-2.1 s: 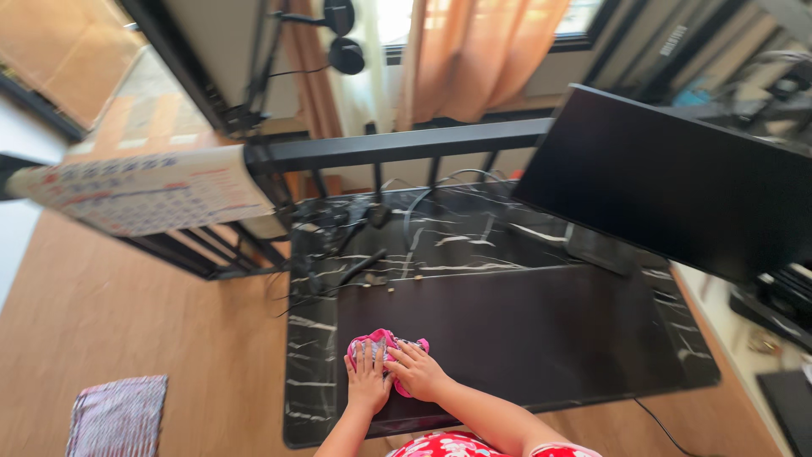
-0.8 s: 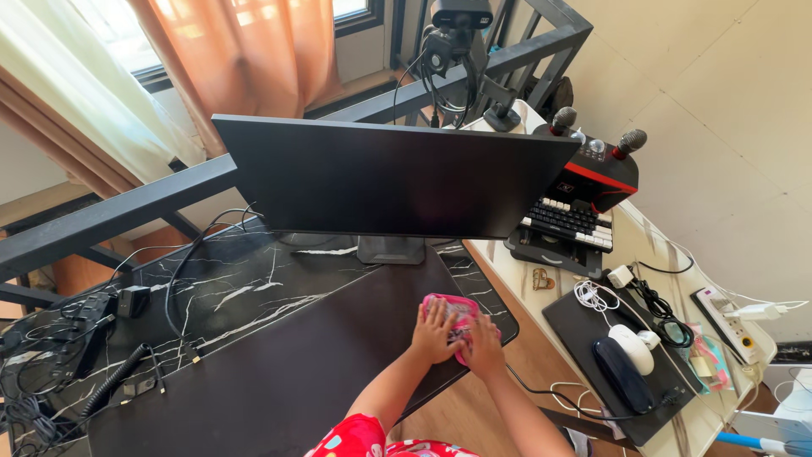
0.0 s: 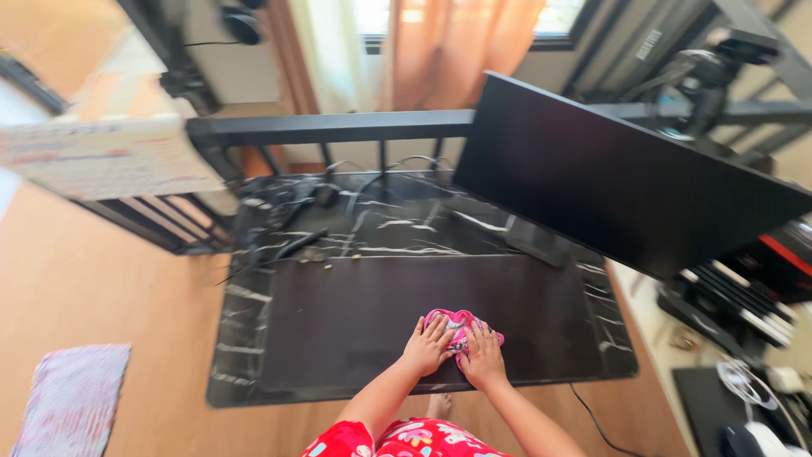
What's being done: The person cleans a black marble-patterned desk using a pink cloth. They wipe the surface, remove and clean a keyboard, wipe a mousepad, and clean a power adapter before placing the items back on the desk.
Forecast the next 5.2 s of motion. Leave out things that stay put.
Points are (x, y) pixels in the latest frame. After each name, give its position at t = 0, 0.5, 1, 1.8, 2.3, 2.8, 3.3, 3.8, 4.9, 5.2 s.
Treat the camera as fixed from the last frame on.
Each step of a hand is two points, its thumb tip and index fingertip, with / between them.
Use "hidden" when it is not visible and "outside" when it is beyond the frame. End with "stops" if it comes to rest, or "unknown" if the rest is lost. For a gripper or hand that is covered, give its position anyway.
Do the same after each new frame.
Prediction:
pink patterned cloth: (458, 330) (389, 326) (334, 355) (299, 291) (324, 334) (340, 327) (386, 272) (454, 296) (517, 295) (527, 287)
left hand: (454, 353)/(456, 325) (389, 346)/(387, 319) (342, 374)/(331, 345) (315, 306)/(293, 284) (333, 357)/(317, 334) (349, 349)/(334, 323) (389, 283)/(379, 264) (456, 315)/(451, 288) (515, 311)/(514, 285) (524, 301)/(523, 276)
right hand: (457, 351)/(465, 322) (394, 348)/(396, 318) (351, 376)/(342, 347) (314, 302)/(309, 277) (344, 347)/(330, 328) (363, 339)/(347, 324) (406, 282)/(396, 262) (470, 315)/(469, 296) (523, 311)/(535, 289) (532, 301)/(544, 279)

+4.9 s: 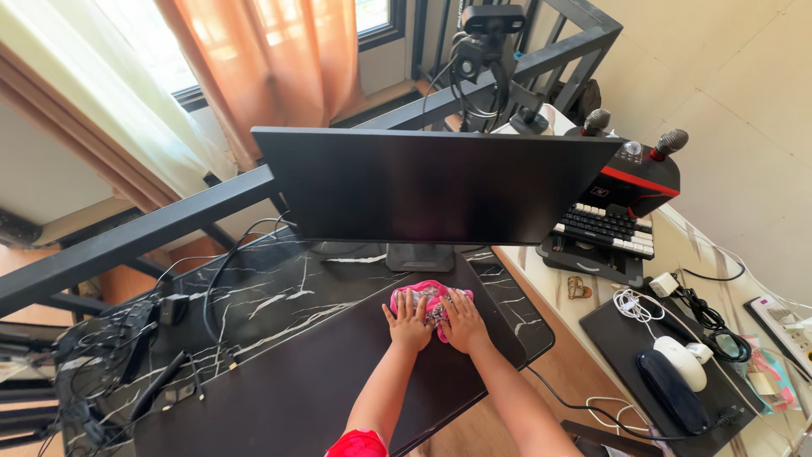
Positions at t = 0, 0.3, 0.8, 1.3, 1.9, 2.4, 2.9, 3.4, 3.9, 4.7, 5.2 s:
pink patterned cloth: (429, 305) (435, 292) (440, 311) (374, 335) (264, 400) outside (178, 417) (183, 429) outside (346, 364) (451, 316)
left hand: (434, 320)/(423, 294) (438, 307)/(428, 281) (442, 332)/(431, 305) (380, 356)/(366, 330) (271, 415)/(251, 395) outside (187, 436)/(161, 415) (198, 453)/(187, 440) outside (349, 389)/(339, 366) (311, 412)/(288, 390)
right hand: (439, 319)/(441, 293) (444, 305)/(445, 279) (448, 326)/(452, 300) (384, 351)/(380, 322) (276, 408)/(267, 378) outside (204, 419)/(192, 399) (231, 434)/(195, 433) outside (384, 380)/(358, 367) (485, 338)/(468, 311)

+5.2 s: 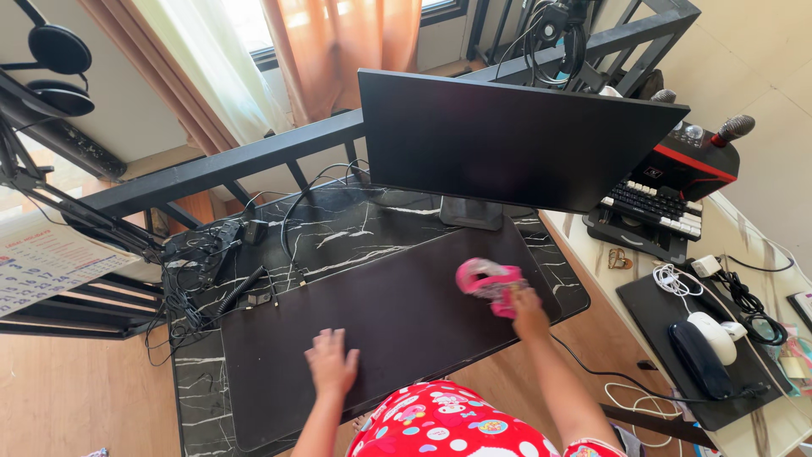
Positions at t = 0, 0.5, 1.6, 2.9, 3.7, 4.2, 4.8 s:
pink patterned cloth: (491, 283) (536, 280) (540, 272) (521, 271) (512, 272) (608, 333) (666, 337)
large black mousepad: (387, 325) (388, 327) (394, 321) (402, 334) (437, 266) (503, 306) (539, 304)
left hand: (355, 350)/(337, 328) (291, 369)/(258, 383) (237, 389)/(226, 400) (276, 360)/(268, 360) (472, 229)/(470, 220) (450, 264)/(442, 255) (473, 311)/(455, 301)
right hand: (522, 307)/(508, 280) (521, 288)/(564, 275) (529, 277)/(535, 282) (517, 271)/(527, 262) (490, 282)/(506, 269) (590, 316)/(615, 309) (645, 324)/(673, 320)

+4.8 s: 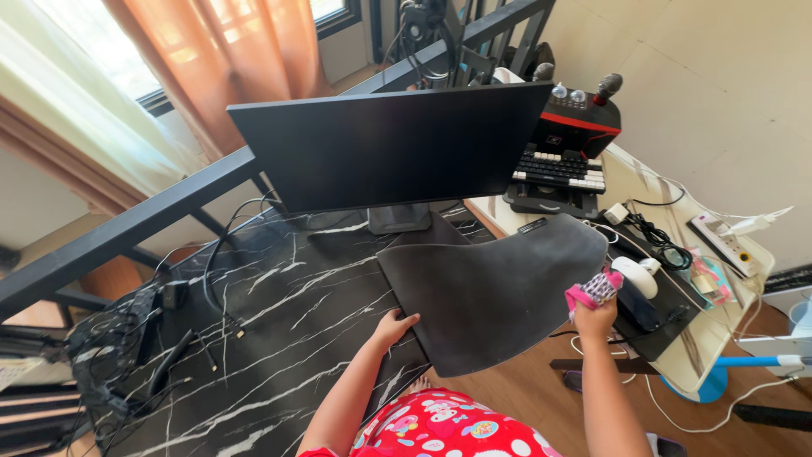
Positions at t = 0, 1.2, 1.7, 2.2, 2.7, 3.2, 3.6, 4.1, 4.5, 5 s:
pink patterned cloth: (594, 292) (686, 245) (674, 242) (577, 255) (432, 291) (414, 274) (404, 285) (339, 321) (274, 373) outside
large black mousepad: (476, 292) (619, 200) (615, 200) (602, 203) (335, 361) stops
left hand: (421, 313)/(405, 307) (505, 257)/(478, 253) (505, 323)/(488, 285) (488, 330)/(488, 285) (409, 346)/(386, 315) (359, 388)/(327, 370) (363, 392)/(334, 369) (327, 438)/(301, 415) outside outside
right hand: (574, 284)/(597, 275) (677, 240)/(695, 234) (655, 235)/(684, 236) (578, 261)/(598, 248) (449, 313)/(442, 269) (396, 296)/(395, 268) (384, 306)/(382, 282) (326, 348)/(318, 325) (265, 412)/(255, 387) outside

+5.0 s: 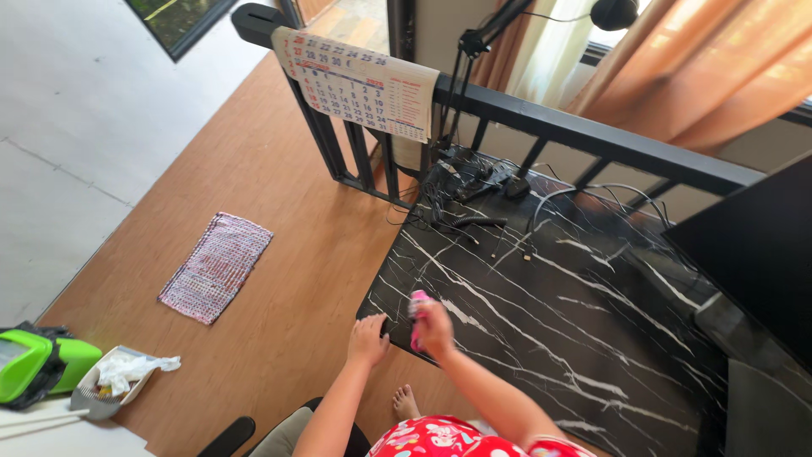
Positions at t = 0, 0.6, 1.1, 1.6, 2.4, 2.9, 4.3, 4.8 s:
pink patterned cloth: (419, 319) (617, 321) (670, 326) (652, 278) (543, 258) (572, 280) (641, 277) (617, 229)
left hand: (389, 333)/(385, 310) (495, 315)/(493, 310) (538, 323)/(545, 311) (567, 291)/(571, 264) (530, 231)/(536, 218) (562, 263)/(566, 256) (622, 303)/(640, 271) (620, 257)/(617, 223)
right hand: (420, 312)/(415, 303) (597, 312)/(625, 295) (664, 315)/(692, 308) (630, 273)/(661, 264) (544, 264)/(553, 246) (582, 293)/(587, 282) (642, 283)/(680, 284) (626, 240)/(650, 230)

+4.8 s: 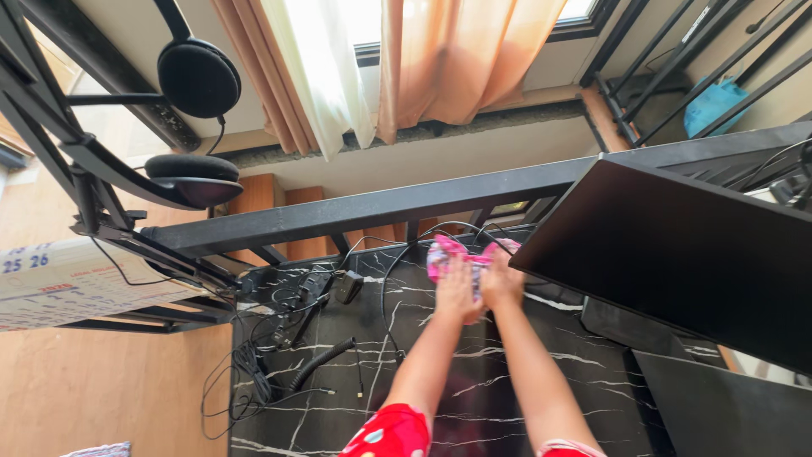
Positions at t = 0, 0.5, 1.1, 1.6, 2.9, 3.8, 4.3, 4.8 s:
pink patterned cloth: (469, 261) (440, 304) (477, 262) (449, 257) (441, 404) outside (411, 446) (366, 440)
left hand: (485, 293)/(466, 256) (460, 349)/(435, 306) (494, 298)/(478, 260) (463, 286)/(439, 250) outside/(441, 403) outside outside/(393, 425) outside/(339, 453)
right hand: (482, 269)/(498, 245) (448, 322)/(454, 292) (490, 271)/(509, 252) (452, 263)/(464, 236) (446, 423)/(450, 386) outside (406, 448)/(413, 405) outside/(348, 437)

